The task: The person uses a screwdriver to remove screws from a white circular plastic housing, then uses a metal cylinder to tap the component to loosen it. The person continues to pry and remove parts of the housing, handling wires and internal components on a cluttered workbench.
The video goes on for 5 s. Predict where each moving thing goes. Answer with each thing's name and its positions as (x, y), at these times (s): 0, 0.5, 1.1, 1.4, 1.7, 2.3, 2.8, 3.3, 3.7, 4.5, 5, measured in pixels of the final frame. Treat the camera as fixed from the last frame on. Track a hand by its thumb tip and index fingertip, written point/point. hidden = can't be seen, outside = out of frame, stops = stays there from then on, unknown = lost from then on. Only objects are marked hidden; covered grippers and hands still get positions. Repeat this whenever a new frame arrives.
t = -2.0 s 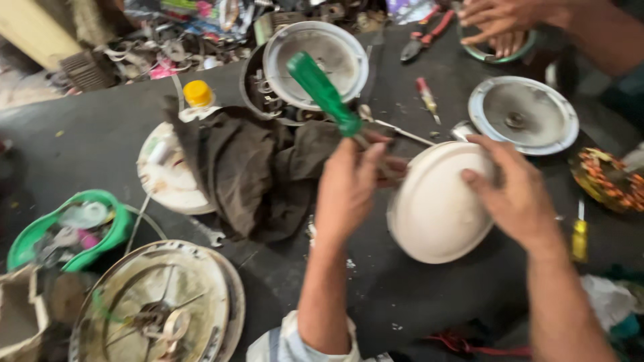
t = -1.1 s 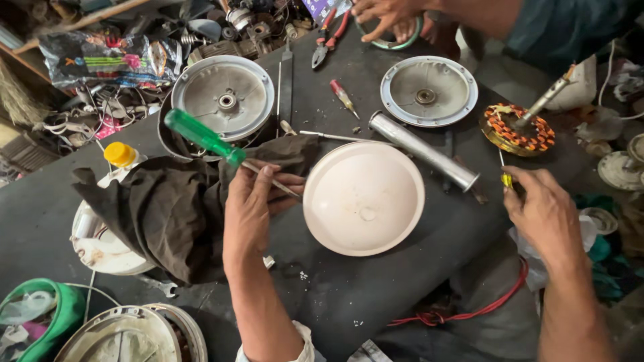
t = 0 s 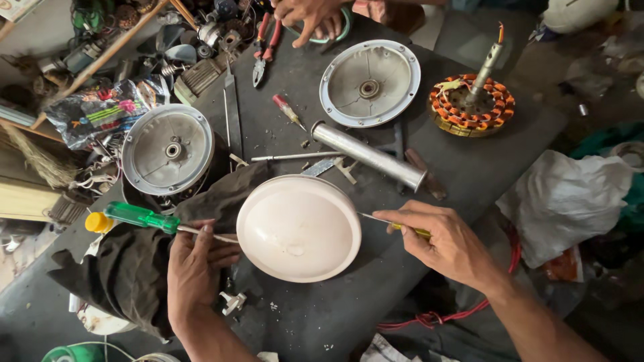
green-handled screwdriver: (167, 223) (162, 222) (166, 223) (169, 224) (161, 228) (172, 225) (171, 219) (173, 218) (184, 209) (168, 230) (168, 231)
small yellow-handled screwdriver: (401, 227) (401, 224) (402, 220) (397, 233) (396, 234) (396, 237) (387, 237) (379, 236) (355, 236) (386, 234) (390, 232)
left hand: (205, 226)/(211, 222) (203, 227)/(211, 228) (203, 229)/(213, 228) (206, 228)/(214, 228) (201, 232)/(208, 233) (219, 233)/(217, 226) (219, 231)/(216, 229) (217, 228)/(218, 227) (221, 229)/(224, 228) (227, 245)/(229, 241) (227, 245)/(232, 240)
right hand: (406, 232)/(379, 212) (386, 241)/(375, 223) (393, 230)/(375, 225) (384, 242)/(375, 230) (378, 262)/(368, 245) (387, 243)/(374, 234) (375, 257)/(367, 243) (377, 240)/(364, 229) (364, 245)/(352, 231) (379, 240)/(371, 226) (389, 235)/(374, 225)

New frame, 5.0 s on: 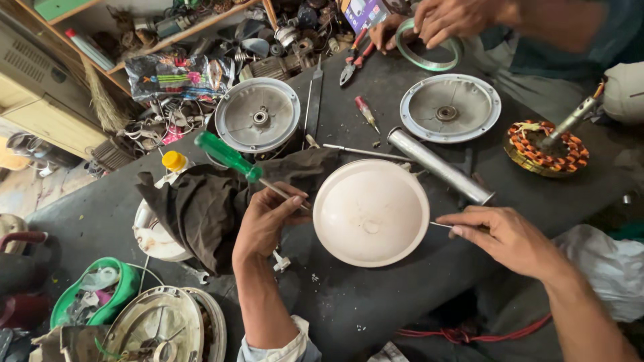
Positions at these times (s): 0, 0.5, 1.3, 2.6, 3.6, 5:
white round fan motor housing: (371, 213) (372, 213) (373, 211) (365, 212) (362, 217) (366, 292)
green-handled screwdriver: (253, 172) (259, 169) (255, 167) (273, 162) hidden (402, 253)
small yellow-handled screwdriver: (455, 228) (452, 209) (449, 218) (471, 244) (468, 242) (485, 249)
left hand: (299, 200)/(303, 197) (304, 198)/(307, 195) (304, 196)/(305, 198) (302, 187)/(305, 174) (370, 178)/(326, 149) (385, 297)/(301, 250)
right hand: (455, 231)/(440, 219) (446, 216)/(439, 201) (448, 223)/(439, 209) (474, 246)/(468, 232) (470, 244)/(466, 232) (476, 243)/(472, 229)

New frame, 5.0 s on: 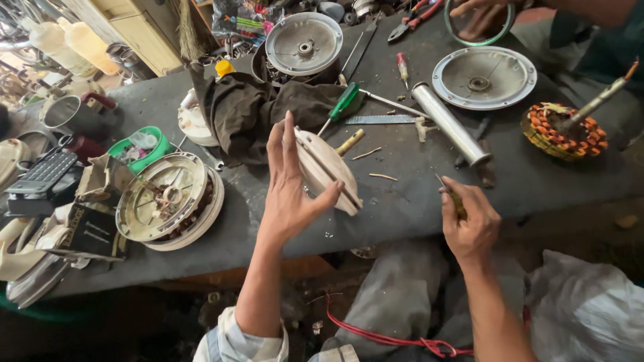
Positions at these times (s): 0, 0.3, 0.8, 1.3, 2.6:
white round fan motor housing: (324, 173) (315, 170) (310, 177) (340, 162) (364, 151)
small yellow-handled screwdriver: (453, 198) (451, 201) (443, 204) (448, 203) (426, 191)
left hand: (340, 188)/(282, 114) (331, 196)/(268, 123) (337, 214)/(266, 138) (359, 152)/(319, 97) (391, 118)/(380, 82)
right hand: (447, 191)/(447, 177) (444, 194)/(446, 183) (434, 199)/(437, 188) (441, 199)/(443, 185) (431, 202)/(427, 185)

